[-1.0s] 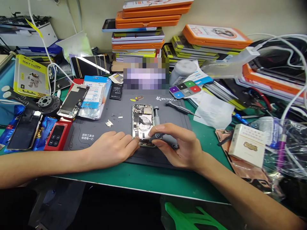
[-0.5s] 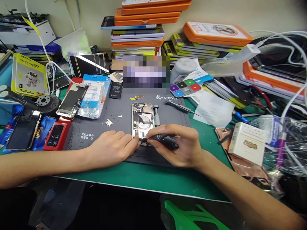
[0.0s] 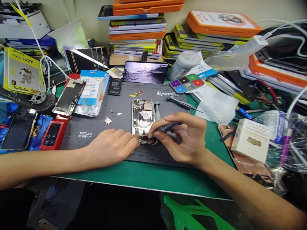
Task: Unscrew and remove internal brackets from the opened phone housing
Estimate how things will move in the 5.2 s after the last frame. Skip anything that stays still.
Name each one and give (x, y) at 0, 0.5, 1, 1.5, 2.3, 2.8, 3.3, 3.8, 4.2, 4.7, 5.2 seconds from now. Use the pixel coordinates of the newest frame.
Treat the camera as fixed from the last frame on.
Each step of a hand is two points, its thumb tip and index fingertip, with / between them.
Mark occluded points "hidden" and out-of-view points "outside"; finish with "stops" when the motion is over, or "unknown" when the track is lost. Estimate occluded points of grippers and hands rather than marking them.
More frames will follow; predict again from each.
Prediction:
dark gray precision screwdriver: (166, 128) (166, 134) (163, 137) (165, 137) (184, 121) (174, 124) (172, 129) (174, 132) (172, 130) (175, 127) (175, 134)
left hand: (136, 144)/(134, 139) (136, 144)/(135, 137) (136, 143)/(131, 142) (142, 146)/(138, 143) (147, 139)/(144, 139) (152, 139)/(148, 137) (154, 141)/(148, 137) (154, 143)/(149, 135) (153, 143)/(147, 134) (152, 143)/(147, 135) (150, 141)/(145, 136)
right hand: (157, 133)/(166, 119) (156, 138)/(157, 129) (160, 143)/(147, 138) (157, 139)/(154, 126) (169, 129)/(194, 108) (164, 132)/(172, 116) (158, 133)/(163, 123) (164, 135)/(172, 125) (168, 133)/(172, 121) (163, 131)/(175, 117) (159, 139)/(175, 130)

